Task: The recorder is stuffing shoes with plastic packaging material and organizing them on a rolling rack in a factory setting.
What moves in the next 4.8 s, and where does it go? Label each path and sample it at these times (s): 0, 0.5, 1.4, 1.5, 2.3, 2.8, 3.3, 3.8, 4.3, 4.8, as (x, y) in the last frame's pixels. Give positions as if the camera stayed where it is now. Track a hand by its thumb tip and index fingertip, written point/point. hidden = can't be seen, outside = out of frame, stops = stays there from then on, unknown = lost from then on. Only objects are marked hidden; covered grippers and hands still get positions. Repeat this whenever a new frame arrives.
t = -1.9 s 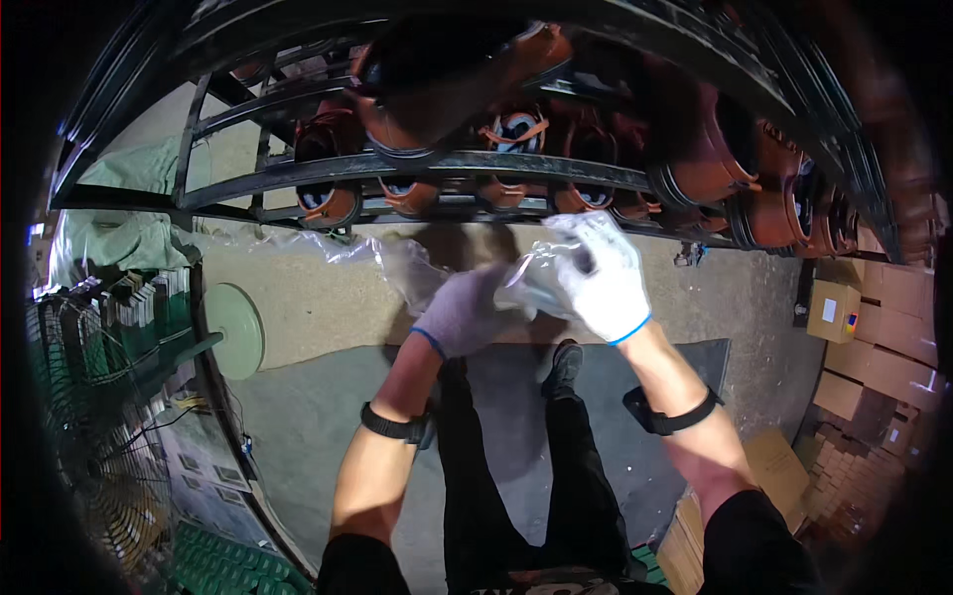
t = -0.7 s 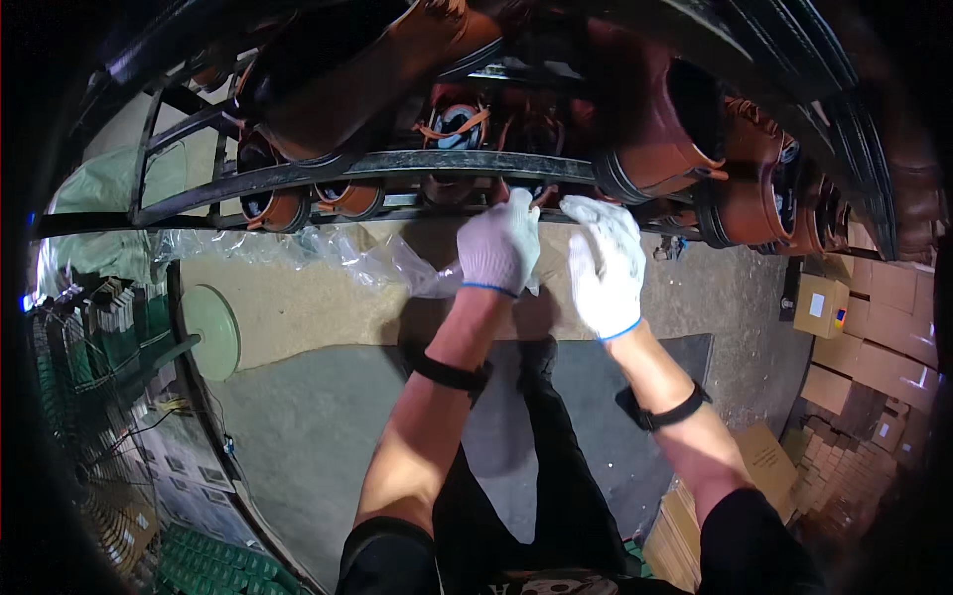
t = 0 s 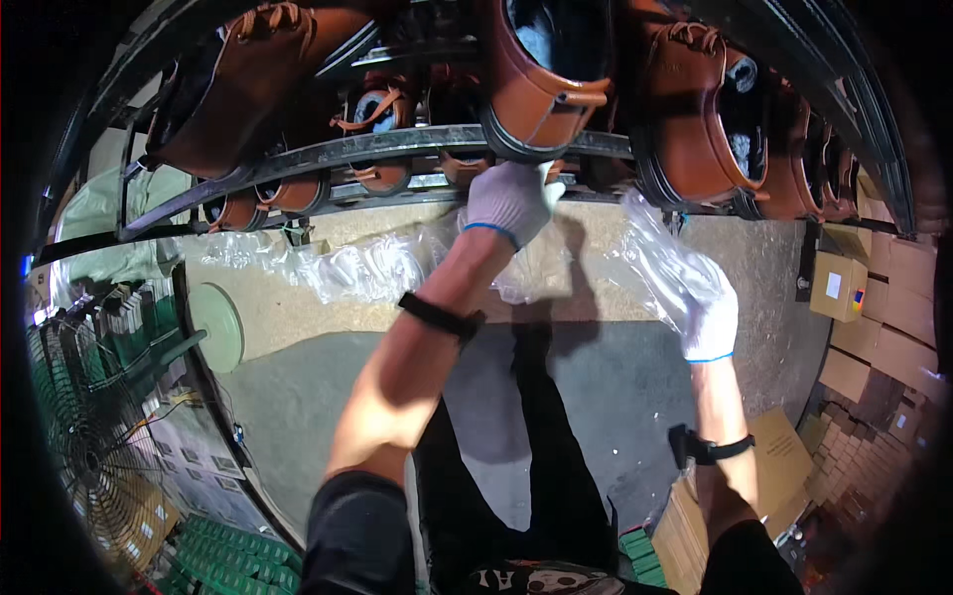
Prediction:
long strip of clear plastic air cushions: (372, 268) (356, 249) (463, 249) (452, 247) (450, 239) (492, 263) (484, 239) (470, 241) (557, 269) (542, 255)
clear plastic air cushion: (658, 260) (557, 196) hidden hidden hidden hidden hidden hidden hidden hidden
clear plastic air cushion: hidden hidden hidden hidden hidden (661, 302) (671, 195) hidden hidden hidden
clear plastic air cushion: hidden hidden hidden hidden hidden hidden hidden hidden (701, 313) (711, 202)
left hand: (544, 194)/(531, 185) (540, 250)/(538, 235) (599, 186)/(602, 176) (614, 178)/(614, 166) (611, 236)/(604, 234) (628, 278)/(621, 269) (656, 236)/(648, 226) (646, 221)/(635, 219) (674, 284)/(663, 275) (699, 242)/(692, 230)
right hand: (689, 274)/(688, 256) (556, 203)/(560, 183) (741, 293)/(737, 278) (743, 295)/(741, 280) (622, 207)/(623, 192) (695, 297)/(687, 289) (682, 181)/(683, 182) (656, 179)/(655, 178) (717, 291)/(711, 284) (724, 198)/(721, 194)

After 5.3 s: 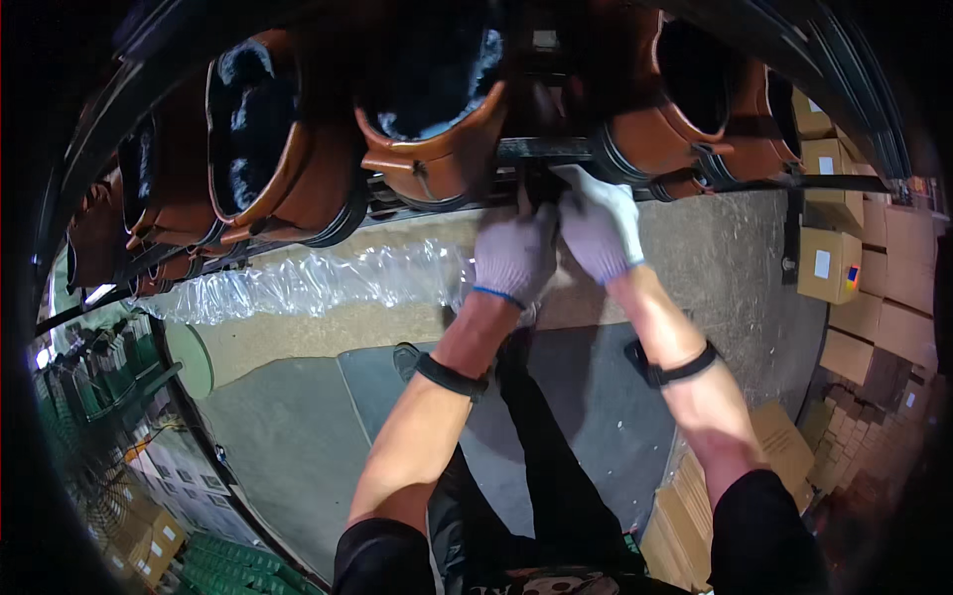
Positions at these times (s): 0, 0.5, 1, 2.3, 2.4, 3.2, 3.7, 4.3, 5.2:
long strip of clear plastic air cushions: (335, 280) (368, 313) (399, 266) (471, 239) (474, 235) (392, 278) (280, 464) (241, 498) (167, 548)
black rolling shoe rack: (357, 186) (357, 186) (357, 186) (357, 186) (357, 186) (357, 186) (357, 186) (213, 235) outside
clear plastic air cushion: hidden hidden hidden (710, 220) (686, 201) hidden hidden hidden hidden
left hand: (555, 222)/(542, 214) (543, 275)/(533, 266) (613, 237)/(603, 225) (665, 215)/(651, 205) (668, 232)/(656, 222) (560, 338)/(553, 327) outside outside (160, 539)/(156, 531)
right hand: (566, 206)/(564, 190) (639, 283)/(627, 267) (629, 188)/(633, 181) (731, 224)/(729, 210) (705, 205)/(701, 197) (684, 173)/(689, 155) (197, 426)/(192, 375) (75, 372)/(81, 399) outside

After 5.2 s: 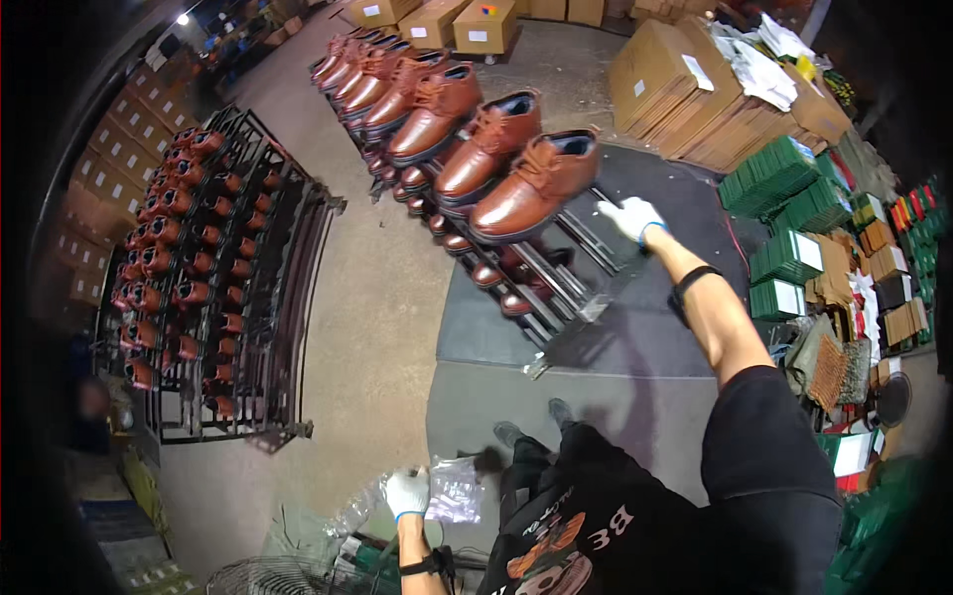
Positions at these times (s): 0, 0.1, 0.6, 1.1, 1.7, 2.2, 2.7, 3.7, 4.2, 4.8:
long strip of clear plastic air cushions: (444, 491) (445, 475) (532, 324) (571, 272) (470, 330) (424, 289) (271, 303) (200, 373) (189, 323) (199, 334)
black rolling shoe rack: (476, 216) (505, 208) (607, 244) (651, 224) (664, 204) (562, 147) hidden hidden hidden hidden
clear plastic air cushion: hidden hidden hidden hidden hidden hidden (239, 264) (156, 325) stops
left hand: (421, 469)/(418, 476) (425, 438)/(418, 452) (528, 226)/(527, 214) (616, 235)/(621, 229) (690, 252)/(683, 261) (407, 208)/(396, 210) (247, 283)/(248, 287) (177, 322)/(177, 325) (193, 306)/(193, 305) (185, 274)/(181, 275)
right hand: (599, 207)/(620, 220) (647, 217)/(664, 227) (777, 370)/(788, 356) (743, 475)/(738, 478) (710, 367)/(717, 361) (418, 231)/(395, 197) (245, 251)/(230, 257) (168, 320)/(169, 321) (167, 284)/(159, 290) (167, 277)/(165, 281)

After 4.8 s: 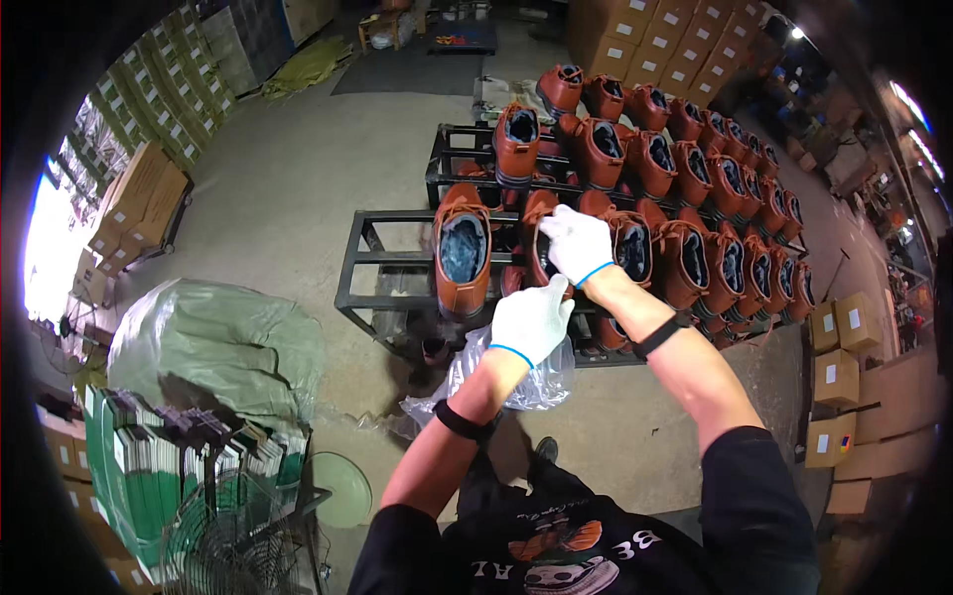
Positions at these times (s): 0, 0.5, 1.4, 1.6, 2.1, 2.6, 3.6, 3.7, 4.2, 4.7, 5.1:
long strip of clear plastic air cushions: (462, 379) (522, 383) (504, 376) (515, 371) (646, 424) (552, 400) (678, 395) (670, 403) (609, 378) (735, 419) (691, 387)
clear plastic air cushion: hidden hidden hidden hidden (724, 368) (678, 254) stops
clear plastic air cushion: hidden hidden hidden hidden hidden hidden hidden hidden hidden (786, 376) (765, 272)
left hand: (572, 308)/(567, 283) (552, 314)/(519, 260) (622, 296)/(612, 290) (627, 302)/(618, 287) (673, 368)/(671, 364) (687, 295)/(676, 284) (697, 313)/(694, 303) (705, 317)/(701, 298) (700, 311)/(689, 306) (748, 362)/(742, 362) (749, 307)/(742, 300)
right hand: (556, 234)/(545, 225) (575, 296)/(556, 257) (629, 237)/(623, 219) (617, 261)/(617, 260) (721, 355)/(712, 339) (675, 240)/(669, 226) (793, 279)/(782, 272) (784, 274)/(773, 266) (702, 280)/(699, 275) (776, 353)/(768, 344) (767, 264)/(763, 260)

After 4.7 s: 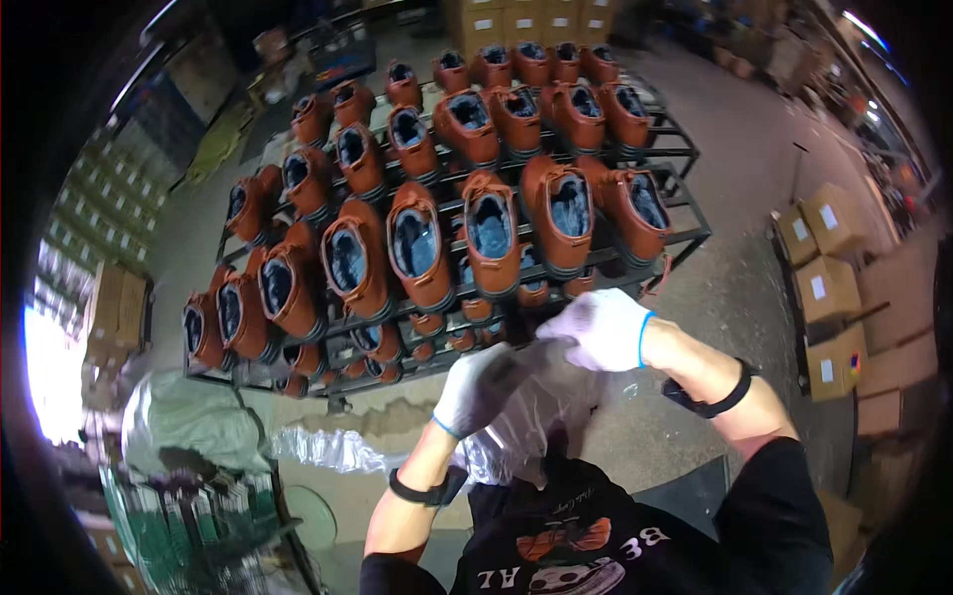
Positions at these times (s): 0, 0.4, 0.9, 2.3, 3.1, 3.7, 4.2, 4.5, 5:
long strip of clear plastic air cushions: (476, 449) (406, 408) (397, 383) (466, 365) (516, 372) (531, 385) (491, 408) (500, 372) (472, 398)
clear plastic air cushion: (566, 379) (485, 226) (487, 213) (491, 227) (491, 227) (491, 227) hidden hidden hidden
clear plastic air cushion: hidden hidden hidden hidden hidden (659, 327) (660, 312) (584, 294) hidden
left hand: (509, 361)/(500, 362) (504, 280)/(495, 272) (514, 279)/(501, 270) (587, 259)/(561, 225) (655, 248)/(644, 240) (655, 341)/(642, 301) (586, 289)/(577, 283) (597, 329)/(593, 321) (578, 310)/(575, 302)
right hand: (564, 338)/(549, 326) (515, 206)/(510, 203) (501, 240)/(495, 232) (594, 245)/(579, 216) (633, 184)/(622, 178) (661, 314)/(650, 285) (682, 301)/(673, 292) (587, 275)/(586, 272) (605, 296)/(600, 277)

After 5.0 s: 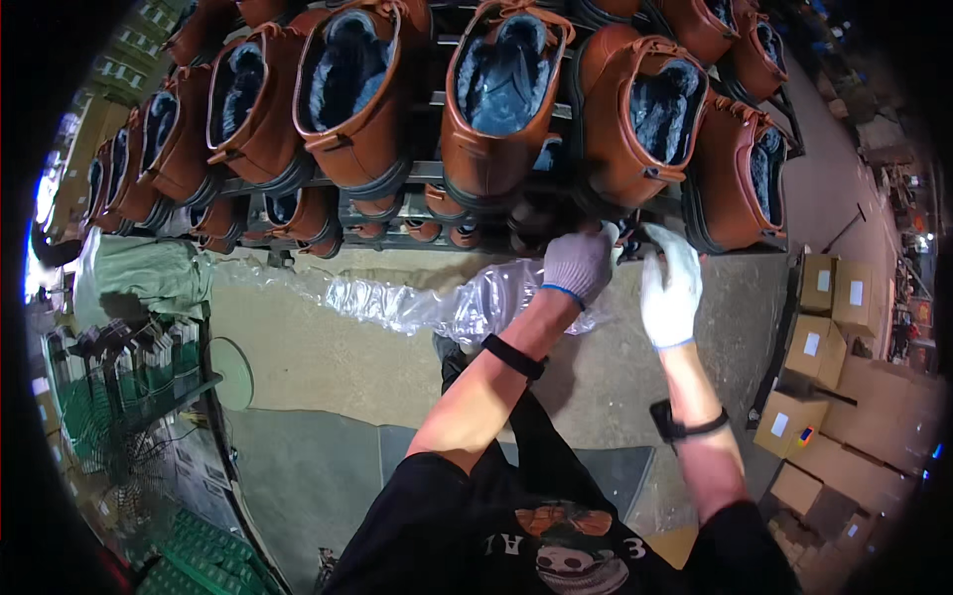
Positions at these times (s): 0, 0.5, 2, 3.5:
long strip of clear plastic air cushions: (417, 308) (394, 323) (323, 288) (321, 285)
left hand: (597, 253)/(599, 241) (501, 209)/(496, 212) (471, 209)/(454, 219) (480, 221)/(475, 218)
right hand: (646, 259)/(652, 232) (705, 313)/(697, 298) (646, 309)/(642, 287) (476, 262)/(476, 207)

